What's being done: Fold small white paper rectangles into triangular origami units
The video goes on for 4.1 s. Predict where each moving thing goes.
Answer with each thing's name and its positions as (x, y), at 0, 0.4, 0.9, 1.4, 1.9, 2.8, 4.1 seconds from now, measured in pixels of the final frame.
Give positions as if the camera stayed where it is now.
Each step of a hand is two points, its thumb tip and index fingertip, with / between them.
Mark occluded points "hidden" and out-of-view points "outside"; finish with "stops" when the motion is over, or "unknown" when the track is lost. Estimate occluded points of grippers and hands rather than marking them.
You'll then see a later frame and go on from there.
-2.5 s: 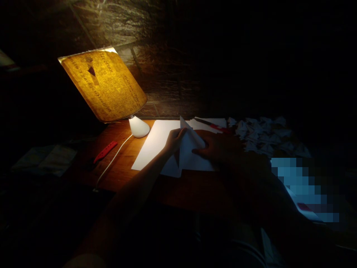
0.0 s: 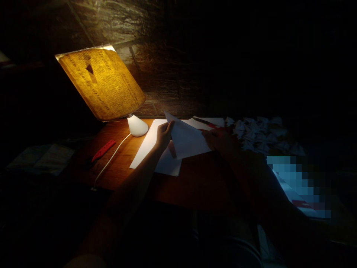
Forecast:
white paper sheet: (187, 138) (187, 143) (187, 139) (188, 144) (191, 147) (194, 149) (195, 151)
left hand: (175, 120)/(170, 132) (180, 123)/(173, 134) (175, 120)/(170, 132) (181, 123)/(174, 134) (181, 125)/(174, 130) (188, 143)/(189, 144) (189, 146)/(190, 144)
right hand: (201, 131)/(207, 140) (195, 138)/(199, 142) (199, 131)/(204, 140) (196, 137)/(199, 141) (199, 140)/(199, 141) (201, 142)/(201, 138) (198, 142)/(201, 142)

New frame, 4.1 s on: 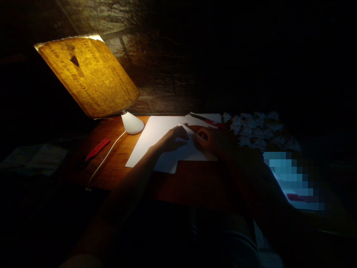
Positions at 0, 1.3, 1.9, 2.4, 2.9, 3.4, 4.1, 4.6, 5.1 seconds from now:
white paper sheet: (191, 147) (193, 148) (193, 148) (193, 149) (193, 148) (190, 148) (191, 138) stops
left hand: (186, 143)/(187, 141) (186, 142)/(190, 141) (184, 142)/(196, 143) (184, 141)/(196, 144) (184, 142)/(196, 144) (185, 142)/(194, 145) (191, 148)/(193, 144) (191, 149)/(192, 140) (191, 144)/(190, 140)
right hand: (195, 139)/(198, 138) (199, 141)/(199, 134) (198, 140)/(199, 135) (209, 144)/(200, 130) (208, 146)/(199, 133) (200, 158)/(195, 147) (196, 147)/(196, 145) (204, 143)/(199, 143) (202, 143)/(200, 140)

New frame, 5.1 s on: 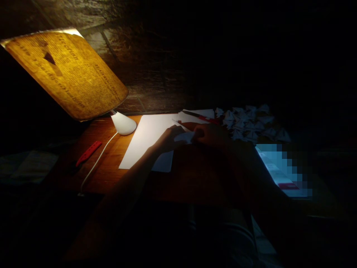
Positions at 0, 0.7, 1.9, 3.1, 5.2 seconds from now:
left hand: (185, 142)/(184, 137) (185, 142)/(187, 131) (185, 143)/(189, 138) (185, 143)/(188, 142) (167, 137)/(172, 136)
right hand: (196, 140)/(194, 137) (195, 139)/(193, 131) (203, 142)/(193, 122) (202, 141)/(193, 125) (197, 142)/(193, 131)

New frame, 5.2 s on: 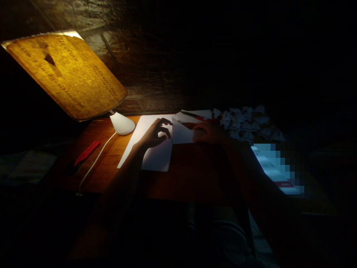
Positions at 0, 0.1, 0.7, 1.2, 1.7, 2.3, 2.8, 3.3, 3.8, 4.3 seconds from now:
white paper sheet: (183, 134) (182, 133) (180, 130) (179, 120) (182, 121) (182, 137) (186, 139) (188, 140) (187, 149) (187, 149)
left hand: (166, 137)/(170, 136) (166, 135)/(174, 127) (168, 125)/(168, 126) (166, 122)/(164, 120) (167, 127)/(166, 124) (176, 132)/(174, 131) (178, 131)/(175, 131) (169, 126)/(170, 119) (183, 137)/(189, 135) (182, 145)/(190, 135)
right hand: (195, 142)/(191, 132) (195, 140)/(192, 131) (202, 128)/(195, 128) (191, 130)/(197, 113) (201, 116)/(209, 111) (190, 124)/(197, 115) (190, 124)/(196, 128) (198, 124)/(194, 123) (202, 128)/(191, 126) (190, 134)/(187, 134)

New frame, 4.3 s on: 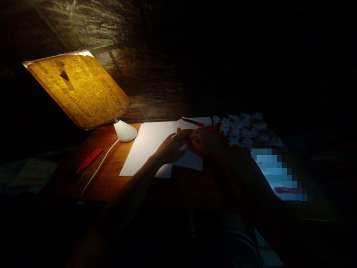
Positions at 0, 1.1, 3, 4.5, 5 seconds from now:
left hand: (184, 151)/(191, 141) (188, 151)/(190, 136) (183, 149)/(188, 134) (181, 141)/(180, 135) (184, 143)/(179, 130)
right hand: (191, 141)/(188, 140) (190, 145)/(193, 140) (200, 149)/(202, 147) (197, 141)/(199, 144) (191, 144)/(195, 137)

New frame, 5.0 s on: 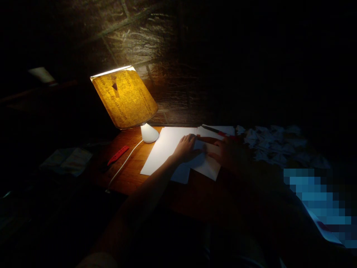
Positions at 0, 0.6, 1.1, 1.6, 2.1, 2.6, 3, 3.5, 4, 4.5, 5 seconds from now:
white paper sheet: (206, 159) (206, 159) (201, 154) (206, 154) (208, 153) (207, 152) (206, 153) (205, 153) (203, 160) (200, 167) (199, 172)
left hand: (203, 150)/(199, 137) (202, 149)/(199, 140) (193, 131)/(186, 136) (194, 132)/(189, 131) (203, 143)/(196, 134) (203, 143)/(197, 134) (201, 141)/(197, 134) (199, 138)/(195, 138) (200, 140)/(196, 142) (204, 146)/(200, 147) (204, 149)/(201, 150)
right hand: (210, 153)/(215, 145) (212, 148)/(211, 145) (215, 138)/(219, 133) (218, 139)/(215, 139) (212, 142)/(215, 132) (213, 141)/(214, 135) (211, 141)/(213, 135) (213, 140)/(215, 139) (211, 143)/(212, 145) (208, 149)/(207, 151) (206, 152)/(206, 154)

